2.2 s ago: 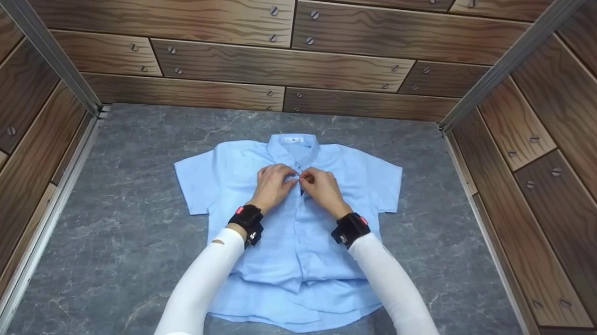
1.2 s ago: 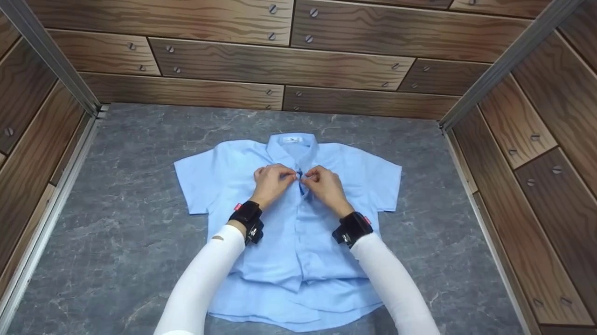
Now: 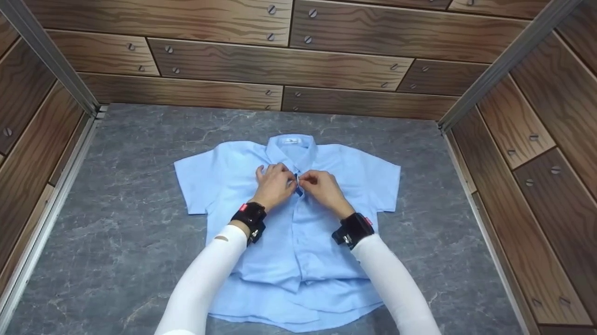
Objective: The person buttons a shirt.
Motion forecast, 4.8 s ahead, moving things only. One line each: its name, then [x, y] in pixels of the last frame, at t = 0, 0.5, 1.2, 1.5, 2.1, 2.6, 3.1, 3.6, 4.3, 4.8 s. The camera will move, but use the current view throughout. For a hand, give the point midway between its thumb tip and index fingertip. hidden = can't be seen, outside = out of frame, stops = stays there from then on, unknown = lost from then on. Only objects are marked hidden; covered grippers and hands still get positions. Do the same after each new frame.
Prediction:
left hand: [304, 186] [306, 185] [307, 182] [306, 180] [308, 183] [306, 174] [303, 172] [302, 184] [290, 206] unknown
right hand: [308, 185] [308, 185] [312, 183] [312, 184] [312, 185] [314, 186] [305, 197] [309, 198] [323, 200] unknown

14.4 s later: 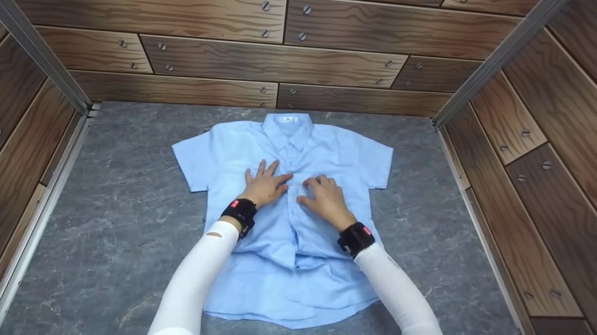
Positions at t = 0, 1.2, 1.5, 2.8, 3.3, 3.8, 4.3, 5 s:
left hand: [299, 185] [294, 203] [294, 203] [302, 204] [300, 199] [302, 197] [301, 196] [299, 191]
right hand: [310, 197] [304, 200] [302, 207] [310, 203] [309, 198] [304, 199] [305, 196] [308, 196]

